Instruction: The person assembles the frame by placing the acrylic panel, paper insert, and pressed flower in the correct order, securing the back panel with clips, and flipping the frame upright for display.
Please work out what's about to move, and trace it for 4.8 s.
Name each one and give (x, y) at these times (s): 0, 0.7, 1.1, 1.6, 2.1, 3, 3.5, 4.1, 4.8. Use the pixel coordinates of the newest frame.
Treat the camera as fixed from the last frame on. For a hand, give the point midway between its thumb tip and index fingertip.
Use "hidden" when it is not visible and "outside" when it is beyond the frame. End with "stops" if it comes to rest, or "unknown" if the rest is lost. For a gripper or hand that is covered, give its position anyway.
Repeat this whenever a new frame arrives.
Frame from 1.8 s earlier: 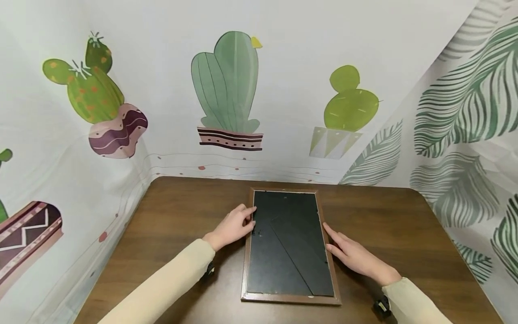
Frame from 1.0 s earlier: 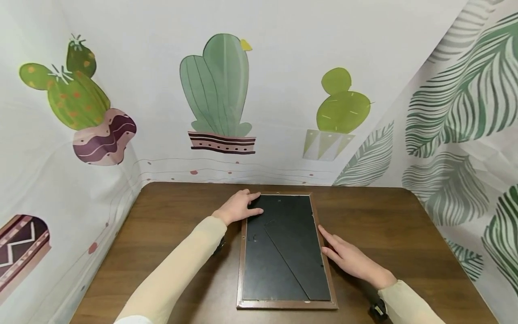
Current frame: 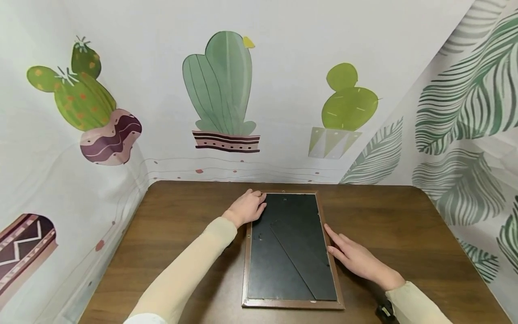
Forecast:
wooden picture frame: (291, 247) (291, 247) (291, 247) (291, 247) (291, 247) (292, 238) (290, 232) (286, 207) (284, 195)
left hand: (267, 200) (266, 200) (253, 206) (254, 246) (255, 252) (257, 241) (261, 235) (255, 216) (247, 206)
right hand: (328, 238) (327, 238) (327, 237) (329, 242) (325, 248) (328, 241) (328, 237) (319, 236) (318, 227)

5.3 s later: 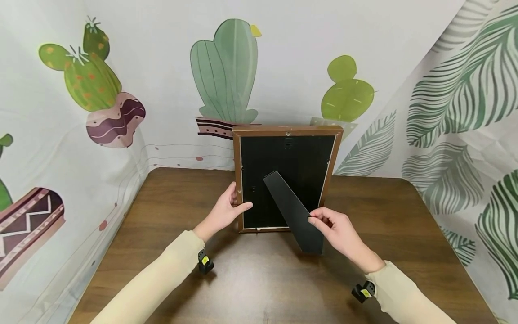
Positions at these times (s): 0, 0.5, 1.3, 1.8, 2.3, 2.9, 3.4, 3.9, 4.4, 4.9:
wooden picture frame: (285, 183) (288, 185) (292, 206) (292, 205) (291, 205) (292, 205) (293, 204) (297, 206) stops
left hand: (243, 193) (245, 194) (253, 217) (250, 218) (248, 218) (252, 218) (252, 218) (252, 218) (246, 220) (241, 222)
right hand: (311, 222) (309, 230) (309, 245) (309, 245) (309, 245) (310, 245) (311, 249) (316, 249) (332, 217) (324, 214)

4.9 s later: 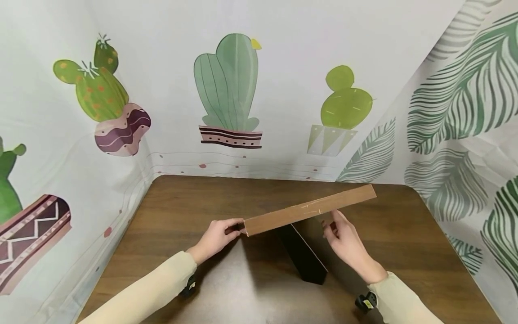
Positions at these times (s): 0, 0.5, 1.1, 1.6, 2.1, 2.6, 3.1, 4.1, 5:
wooden picture frame: (301, 214) (304, 218) (305, 215) (314, 219) (319, 223) (318, 223) stops
left hand: (243, 228) (242, 231) (245, 240) (256, 257) (263, 268) (272, 280) (274, 213) (276, 202) (258, 221)
right hand: (326, 220) (325, 221) (312, 244) (324, 250) (327, 263) (337, 269) (378, 252) (391, 241) (405, 211)

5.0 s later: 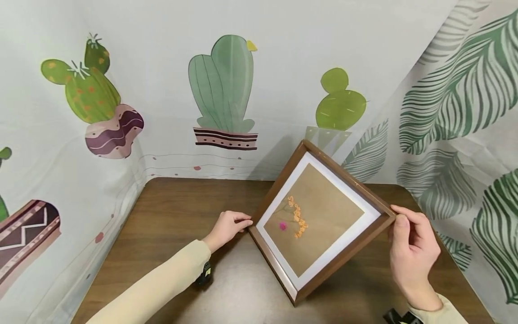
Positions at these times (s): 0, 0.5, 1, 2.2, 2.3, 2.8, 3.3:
wooden picture frame: (312, 221) (312, 223) (308, 220) (285, 206) (284, 206) (279, 202) hidden
left hand: (254, 222) (252, 235) (249, 244) (238, 249) (237, 249) (234, 247) unknown
right hand: (400, 211) (400, 197) (384, 195) (329, 225) (328, 224) (323, 221) unknown

